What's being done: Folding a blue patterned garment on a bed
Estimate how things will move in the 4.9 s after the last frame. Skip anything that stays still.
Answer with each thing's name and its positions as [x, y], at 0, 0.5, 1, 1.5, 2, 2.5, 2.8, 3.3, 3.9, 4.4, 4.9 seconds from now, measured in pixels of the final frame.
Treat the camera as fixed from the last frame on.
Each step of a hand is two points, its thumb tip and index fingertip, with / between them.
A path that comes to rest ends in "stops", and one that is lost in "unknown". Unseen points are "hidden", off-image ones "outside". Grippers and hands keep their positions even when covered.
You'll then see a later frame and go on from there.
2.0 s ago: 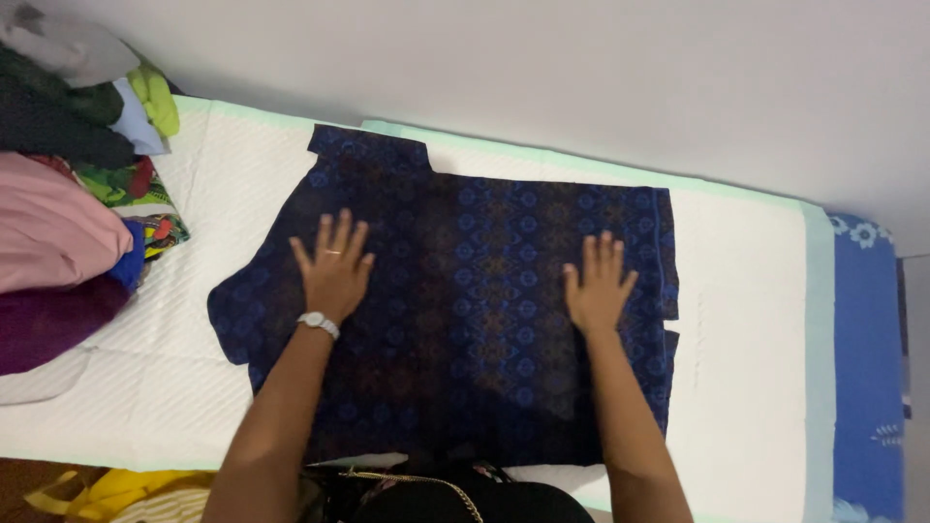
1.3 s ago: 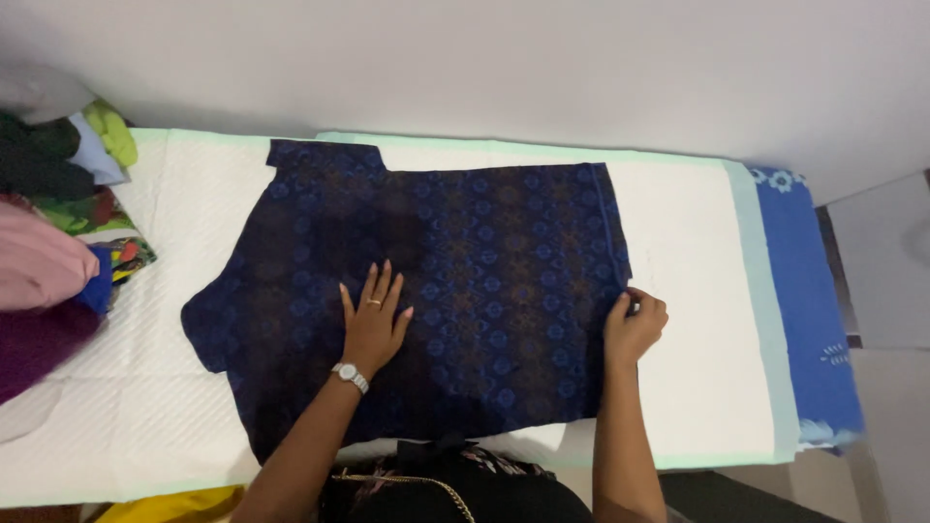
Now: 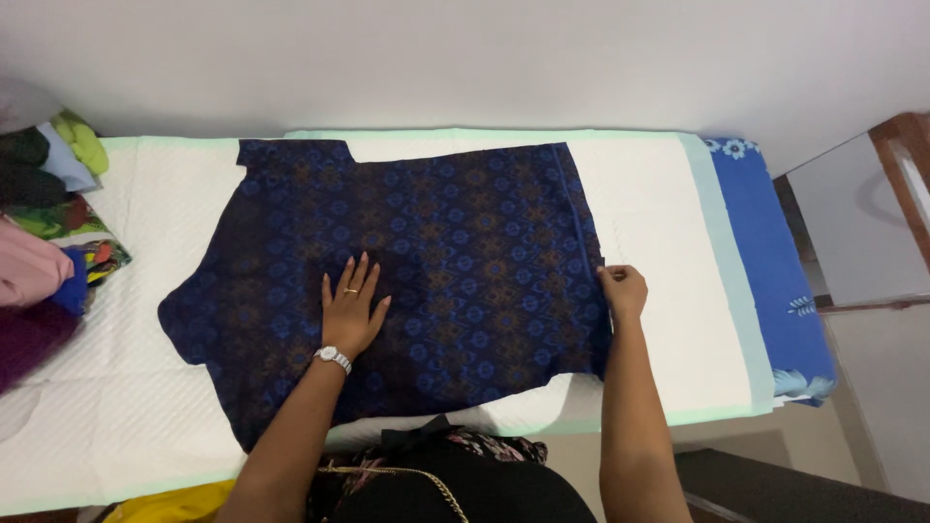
left hand: [389, 298]/[379, 266] [389, 300]/[379, 268] [389, 298]/[378, 267] [467, 400]/[479, 360] [455, 379]/[476, 359] [457, 399]/[475, 383] [458, 398]/[476, 381] [461, 405]/[477, 384] [464, 411]/[484, 394] [365, 344]/[357, 315] [324, 349]/[322, 346]
right hand: [598, 267]/[608, 270] [598, 263]/[613, 257] [601, 323]/[610, 321] [619, 327]/[628, 330] [635, 337]/[640, 352] [607, 340]/[624, 339] [607, 338]/[614, 332] [601, 305]/[615, 301] [610, 283]/[619, 284] [613, 287]/[620, 301] [608, 296]/[627, 312]

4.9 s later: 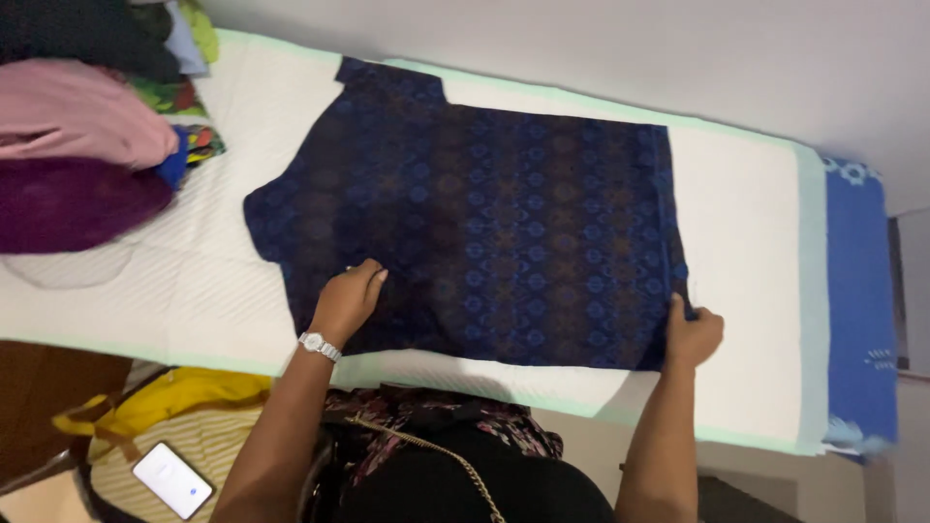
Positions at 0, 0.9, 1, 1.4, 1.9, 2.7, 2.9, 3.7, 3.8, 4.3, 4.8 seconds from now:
left hand: [385, 276]/[382, 274] [355, 264]/[336, 236] [343, 265]/[324, 236] [295, 261]/[256, 256] [292, 246]/[292, 247] [249, 240]/[232, 223] [293, 218]/[280, 191] [327, 216]/[305, 194] [338, 209]/[313, 187] [400, 169]/[393, 138] [355, 137]/[338, 108]
right hand: [673, 296]/[689, 316] [522, 263]/[540, 231] [554, 264]/[577, 236] [620, 273]/[650, 255] [625, 268]/[653, 252] [622, 272]/[654, 255] [604, 261]/[635, 241] [618, 243]/[643, 226] [611, 235]/[642, 220] [476, 185]/[480, 149] [619, 148]/[640, 126]

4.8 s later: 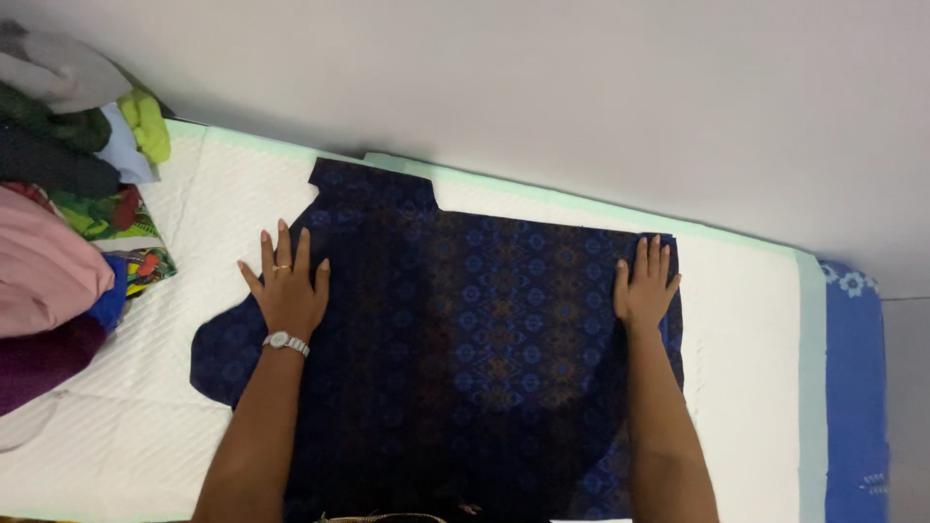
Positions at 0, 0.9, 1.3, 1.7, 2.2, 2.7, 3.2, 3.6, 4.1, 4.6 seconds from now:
dark blue patterned shirt: [450, 356] [459, 368] [461, 369] [465, 377] [467, 373] [461, 374] [461, 359] [465, 337] stops
left hand: [325, 261]/[305, 229] [369, 378]/[362, 342] [372, 383]/[362, 345] [363, 459]/[355, 418] outside/[316, 496] [296, 518]/[295, 506] [290, 423]/[296, 406] [308, 352]/[317, 329] [242, 397]/[244, 396] [254, 404]/[239, 422]
right hand: [619, 262]/[641, 239] [540, 374]/[562, 342] [629, 413]/[657, 394] [643, 474]/[659, 465] outside/[630, 491] [672, 514]/[669, 499] [707, 427]/[717, 417] [681, 379]/[689, 366] [683, 392]/[698, 384] [689, 399]/[700, 398]

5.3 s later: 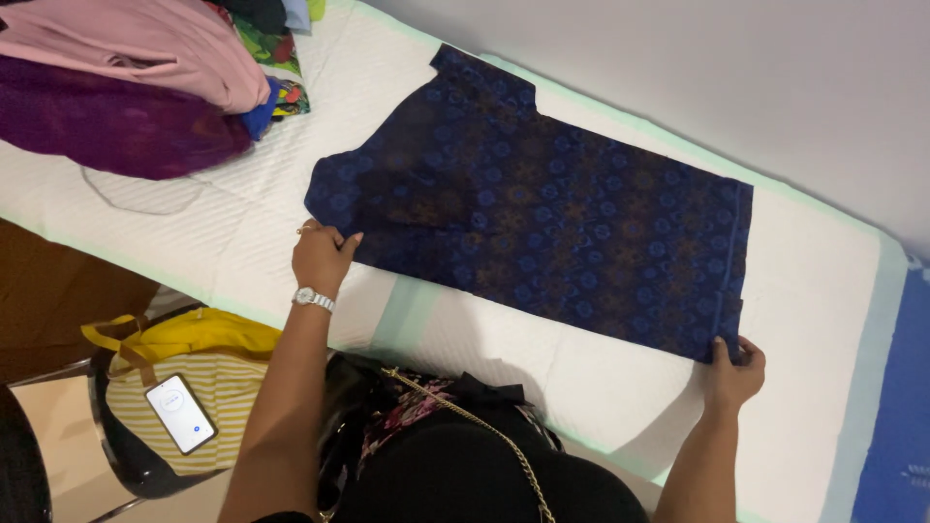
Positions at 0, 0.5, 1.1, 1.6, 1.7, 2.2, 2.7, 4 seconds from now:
dark blue patterned shirt: [530, 214] [533, 214] [531, 214] [532, 214] [532, 214] [530, 212] [537, 217] [527, 247]
left hand: [361, 235]/[342, 249] [425, 215]/[421, 202] [451, 200]/[453, 190] [446, 255]/[443, 243] [447, 244]/[452, 232] [459, 222]/[453, 196] [463, 76]/[447, 45] [406, 257]/[406, 240]
right hand: [720, 337]/[740, 337] [723, 335]/[740, 338] [718, 335]/[739, 337] [721, 331]/[734, 335] [731, 331]/[748, 337] [663, 262]/[692, 247] [683, 185]/[688, 157] [690, 296]/[685, 289]

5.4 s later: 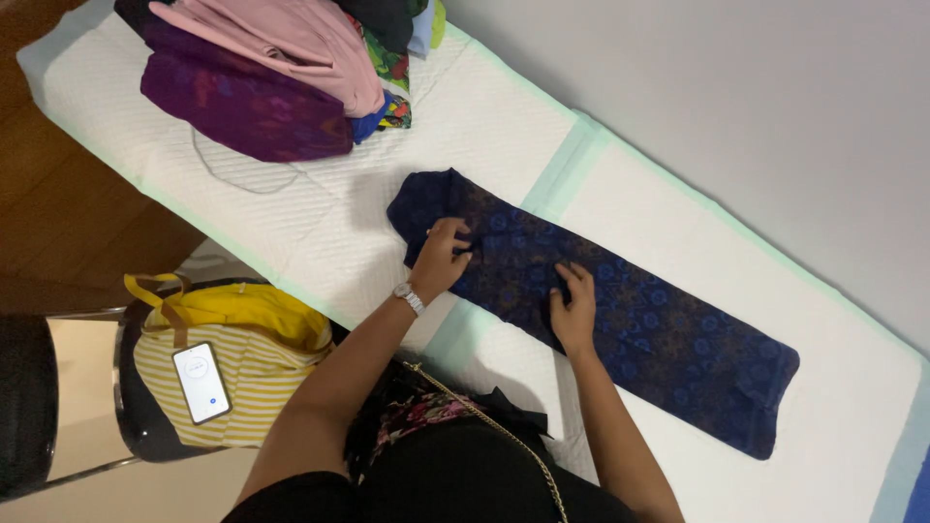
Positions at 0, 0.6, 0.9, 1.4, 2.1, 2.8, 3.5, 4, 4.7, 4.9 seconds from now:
dark blue patterned shirt: [589, 305] [586, 298] [579, 294] [571, 296] [587, 306] [582, 301] [606, 278] [606, 277] [589, 294] [583, 296]
left hand: [466, 253]/[468, 230] [513, 279]/[523, 244] [495, 279]/[497, 239] [470, 263]/[471, 237] [459, 259]/[458, 248] [491, 223]/[491, 212] [498, 211]/[502, 201] [496, 228]/[495, 215] [442, 322]/[440, 313] [439, 333]/[434, 323]
right hand: [556, 289]/[558, 264] [549, 294]/[560, 263] [597, 314]/[612, 295] [688, 370]/[696, 367] [697, 373]/[715, 371] [739, 325]/[744, 320] [716, 346]/[722, 325] [737, 400]/[740, 387] [714, 491]/[719, 482] [697, 504]/[706, 496]

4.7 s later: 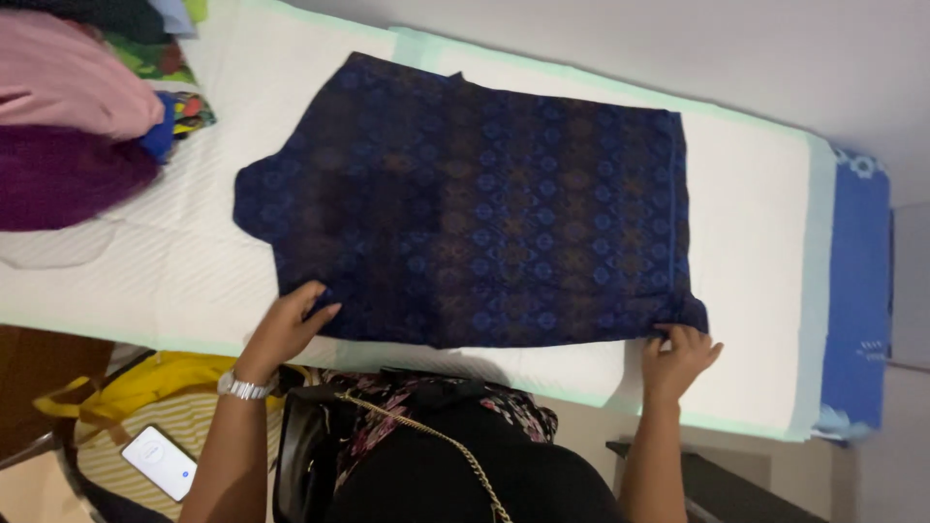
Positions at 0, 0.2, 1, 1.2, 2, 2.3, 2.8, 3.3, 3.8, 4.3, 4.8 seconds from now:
dark blue patterned shirt: [472, 215] [471, 219] [474, 223] [473, 216] [471, 217] [470, 222] [472, 221] [474, 227] [485, 229] [485, 226] [479, 224]
left hand: [334, 308]/[330, 300] [339, 319]/[333, 311] [458, 360]/[479, 307] [461, 331]/[479, 303] [450, 361]/[446, 343] [481, 308]/[497, 288] [514, 319]/[526, 281] [516, 318]/[526, 279] [392, 259]/[382, 224] [352, 263]/[333, 230] [382, 386]/[376, 345]
right hand: [659, 342]/[659, 332] [652, 359]/[655, 348] [503, 347]/[523, 288] [533, 361]/[535, 315] [667, 358]/[648, 335] [664, 345]/[660, 318] [525, 290]/[539, 257] [621, 288]/[659, 271] [531, 273]/[551, 242] [575, 280]/[600, 255] [629, 356]/[632, 323]

